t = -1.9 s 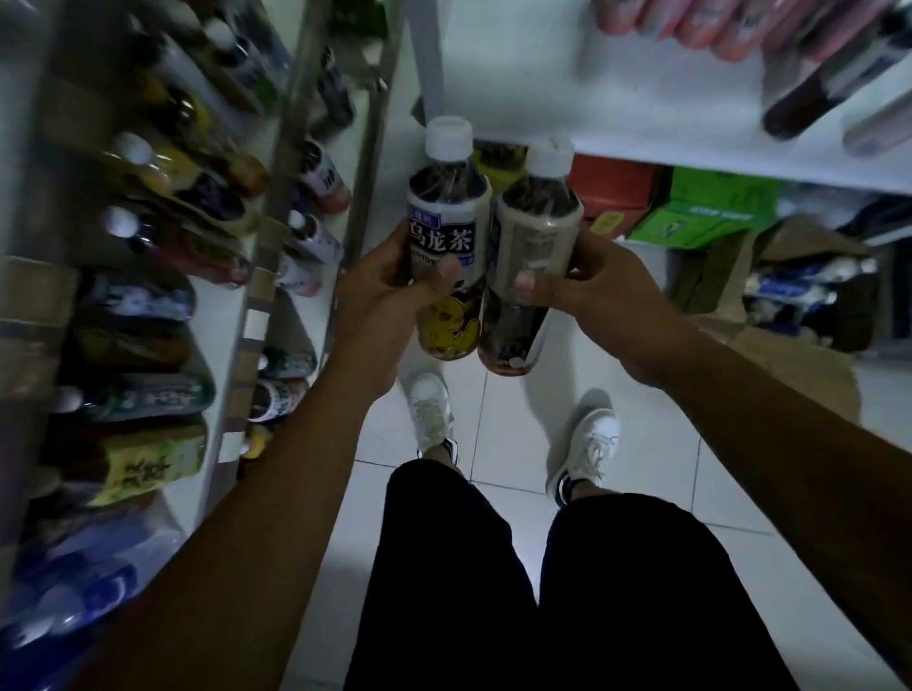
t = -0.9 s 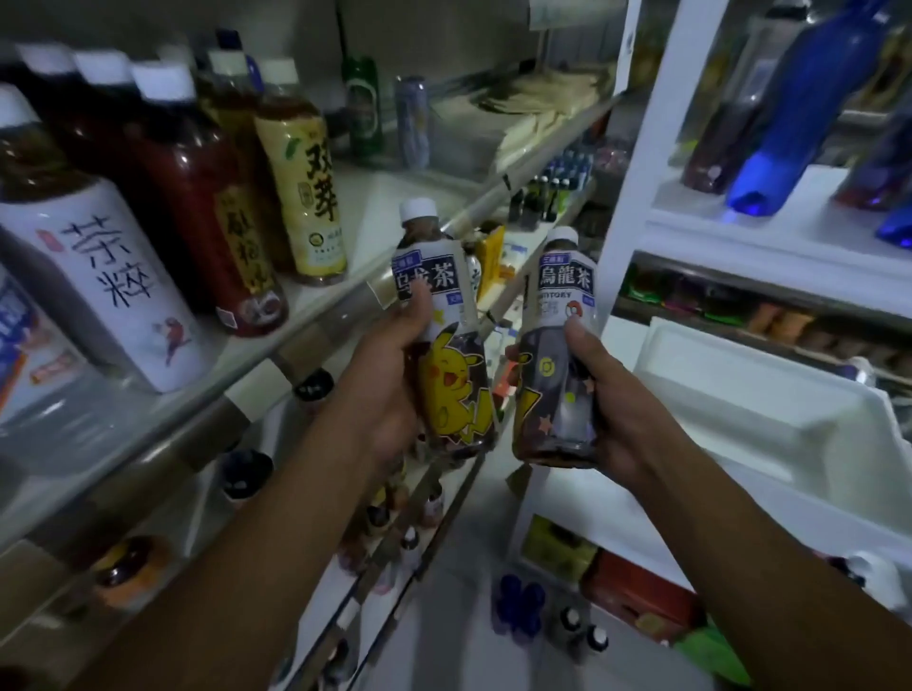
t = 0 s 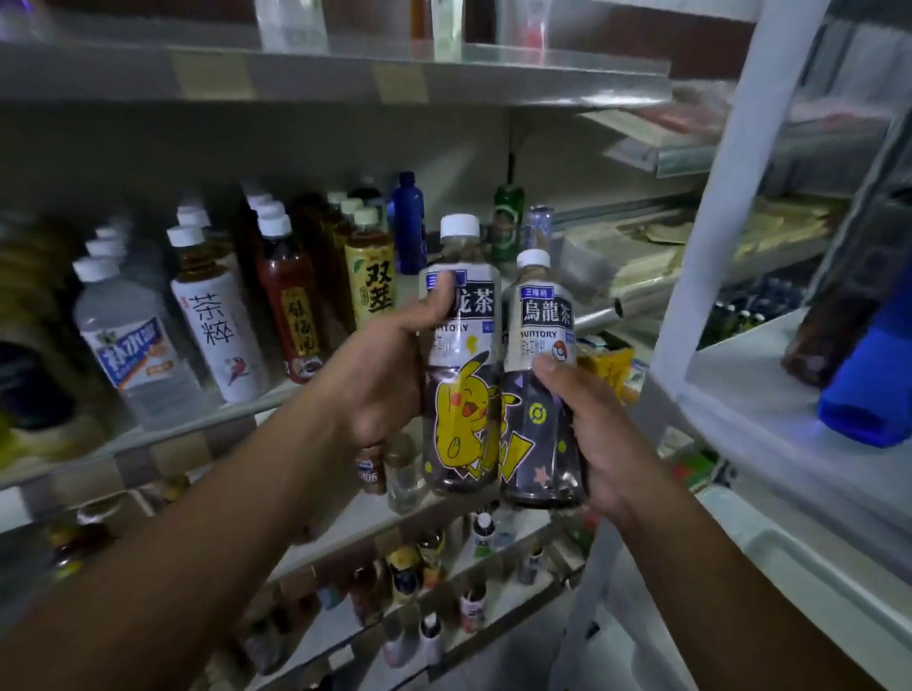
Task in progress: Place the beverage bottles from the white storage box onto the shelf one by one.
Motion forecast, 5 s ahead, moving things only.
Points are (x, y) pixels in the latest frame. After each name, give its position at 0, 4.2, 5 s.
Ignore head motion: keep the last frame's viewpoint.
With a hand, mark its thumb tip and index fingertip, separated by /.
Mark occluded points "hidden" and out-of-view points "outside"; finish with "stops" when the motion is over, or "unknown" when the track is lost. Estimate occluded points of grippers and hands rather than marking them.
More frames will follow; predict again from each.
oolong tea bottle with yellow Pikachu label: (462, 363) (371, 188) hidden
oolong tea bottle with Pikachu and stars label: (540, 388) (397, 241) hidden
left hand: (457, 284)/(493, 308) (365, 150)/(364, 159) (466, 357)/(481, 341)
right hand: (523, 369)/(504, 365) (432, 285)/(445, 266) (513, 431)/(555, 402)

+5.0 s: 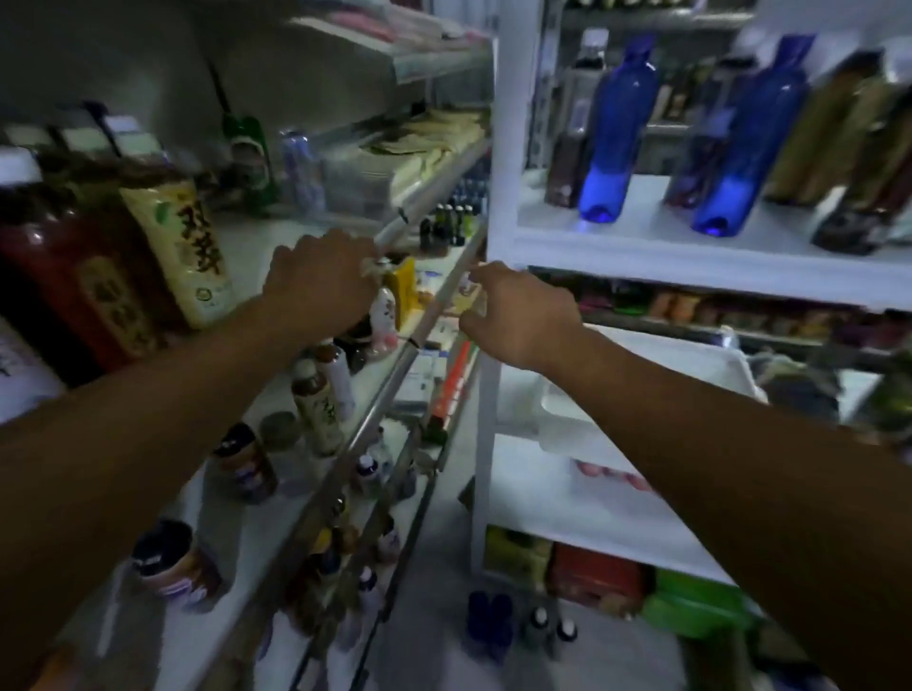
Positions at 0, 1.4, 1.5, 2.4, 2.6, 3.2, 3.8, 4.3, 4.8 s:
oolong tea bottle with orange Charmander label: (536, 627) (536, 627) (536, 627) (536, 627) (536, 627) (558, 653) (545, 623) (515, 508) (442, 379)
oolong tea bottle with yellow cartoon label: (563, 637) (563, 637) (563, 637) (563, 637) (563, 637) (582, 678) (621, 638) (594, 537) (534, 368)
left hand: (376, 269)/(375, 253) (561, 645)/(563, 594) (555, 654)/(554, 605) (548, 659)/(527, 628) (547, 644)/(530, 614) (567, 668)/(553, 636) (524, 575)/(535, 585) (538, 484)/(517, 463) (481, 360)/(434, 319)
right hand: (458, 305)/(469, 274) (612, 641)/(627, 603) (600, 652)/(615, 617) (573, 678)/(592, 652) (563, 663)/(590, 637) (573, 683)/(580, 679) (606, 636)/(608, 614) (568, 521)/(565, 512) (499, 373)/(516, 337)

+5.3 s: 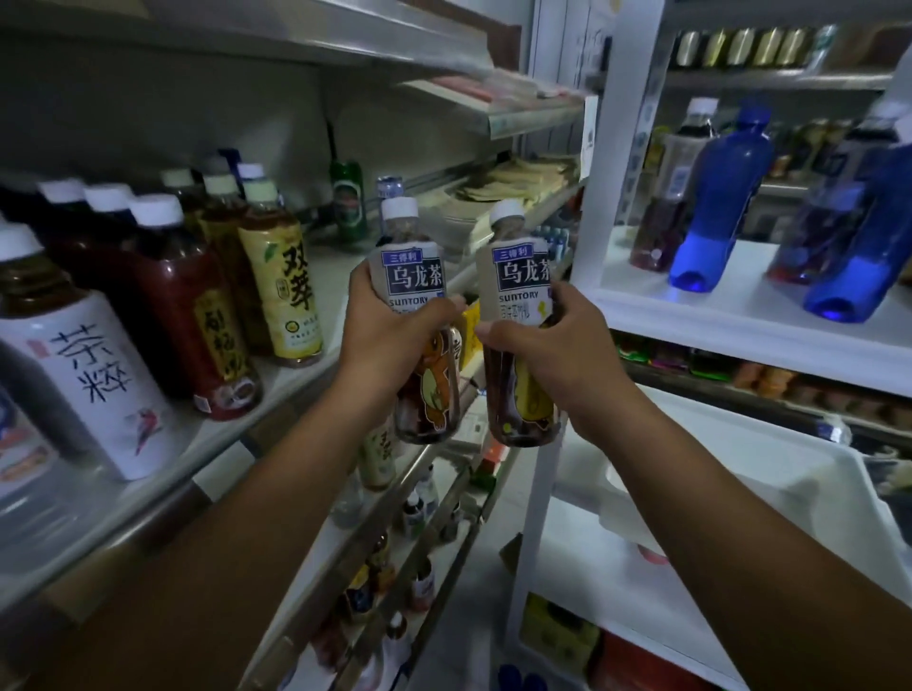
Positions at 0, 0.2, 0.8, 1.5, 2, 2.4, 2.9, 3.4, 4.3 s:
oolong tea bottle with orange Charmander label: (416, 325) (407, 303) (429, 230) (318, 214) (305, 230) (297, 210) stops
oolong tea bottle with yellow cartoon label: (519, 328) (494, 302) (510, 266) (384, 215) (360, 222) (354, 235) (352, 237) (356, 234) (330, 245)
left hand: (458, 300)/(415, 265) (444, 281)/(403, 246) (448, 229)/(409, 174) (330, 189)/(304, 178) (307, 195)/(299, 197) (282, 153)/(272, 164) (298, 177)/(295, 177) (294, 123)/(279, 137) (436, 316)/(444, 293)
right hand: (478, 328)/(504, 287) (455, 304)/(484, 261) (465, 282)/(486, 245) (355, 245)/(363, 205) (330, 252)/(339, 205) (330, 294)/(338, 249) (326, 294)/(337, 246) (336, 298)/(346, 252) (458, 392)/(476, 348)

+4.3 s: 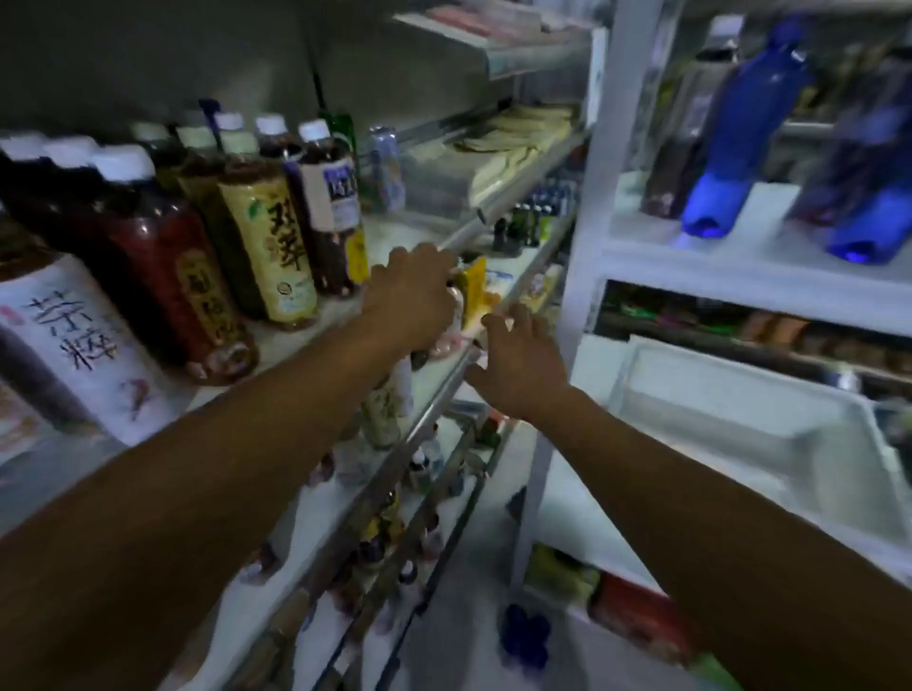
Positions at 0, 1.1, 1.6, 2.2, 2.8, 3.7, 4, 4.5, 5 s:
blue Bolsa soda bottle: (510, 644) (510, 644) (510, 644) (516, 663) (519, 663) (474, 461) (472, 380) (438, 291) (407, 282)
blue Bolsa soda bottle: (533, 653) (533, 653) (533, 653) (541, 675) (558, 683) (555, 485) (556, 405) (541, 329) (496, 308)
left hand: (446, 288)/(454, 263) (517, 670)/(523, 618) (504, 670)/(506, 629) (525, 682)/(514, 647) outside/(521, 668) (464, 432)/(491, 432) (463, 341)/(502, 361) (420, 238)/(474, 272) (393, 234)/(448, 262)
right hand: (469, 367)/(488, 321) outside/(602, 668) (546, 690)/(568, 664) (524, 684)/(541, 670) outside/(568, 676) (555, 483)/(573, 455) (563, 386)/(571, 366) (579, 256)/(514, 287) (526, 241)/(463, 271)

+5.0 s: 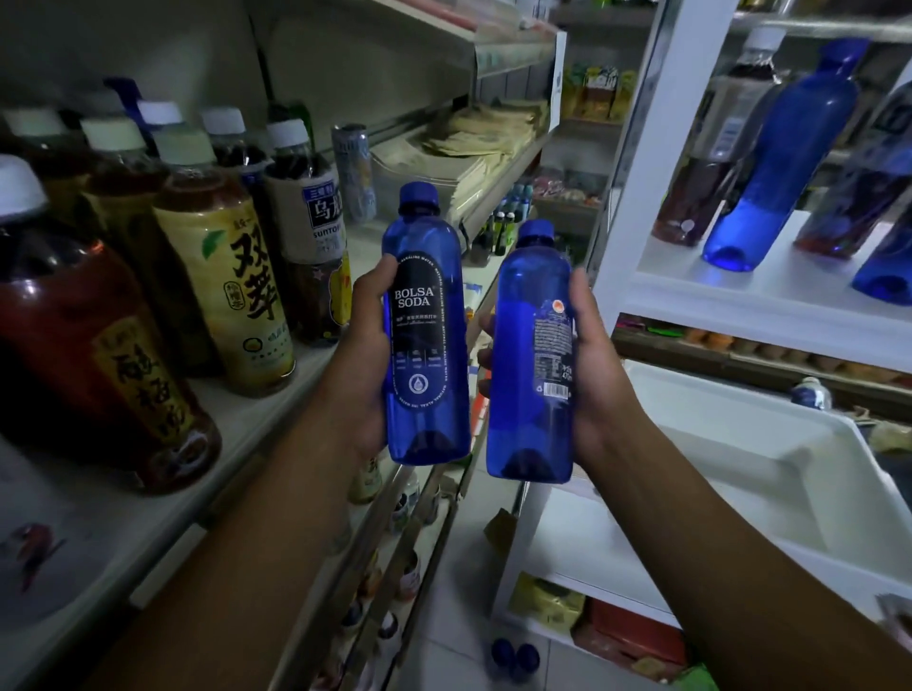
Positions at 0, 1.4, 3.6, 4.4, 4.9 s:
blue Bolsa soda bottle: (425, 328) (442, 362) (218, 126) (190, 145) (194, 147)
blue Bolsa soda bottle: (533, 353) (539, 385) (299, 127) (250, 149) (269, 146)
left hand: (403, 265)/(470, 298) (439, 305)/(473, 337) (228, 90)/(211, 77) (192, 113)/(194, 109) (200, 121)/(202, 113)
right hand: (567, 270)/(491, 309) (519, 327)/(496, 353) (266, 119)/(267, 109) (232, 194)/(243, 150) (255, 216)/(249, 152)

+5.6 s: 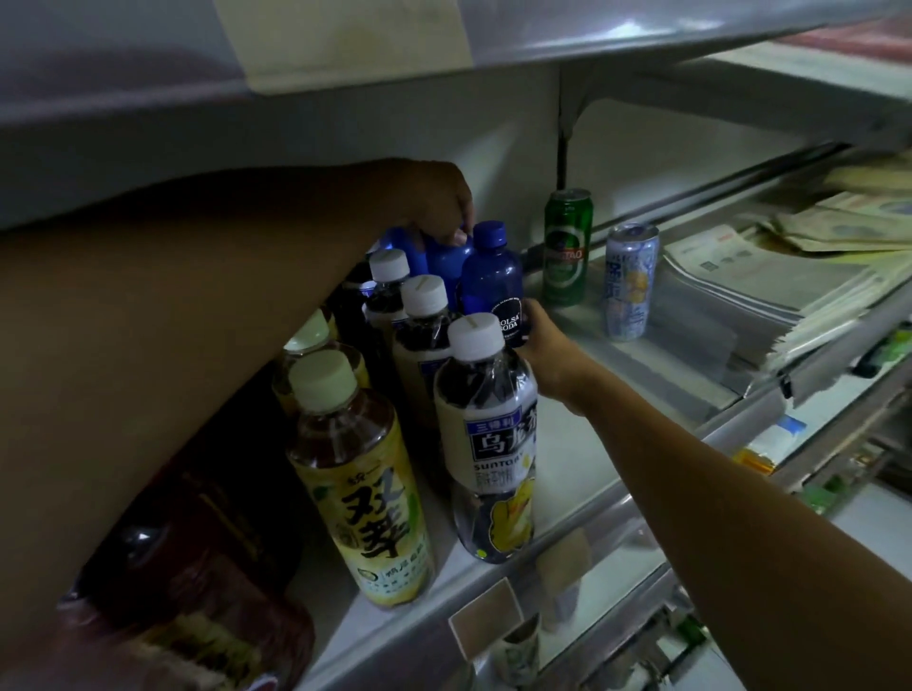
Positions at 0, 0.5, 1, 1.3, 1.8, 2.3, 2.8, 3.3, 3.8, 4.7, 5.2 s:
blue Bolsa soda bottle: (449, 261) (434, 238) (434, 238) (434, 238) hidden hidden hidden hidden hidden hidden hidden
left hand: (459, 244)/(467, 236) (437, 211)/(424, 226) (714, 459)/(722, 410) outside outside outside outside outside outside outside outside
right hand: (477, 360)/(500, 303) (572, 423)/(594, 359) outside/(754, 611) outside outside outside outside outside outside outside outside

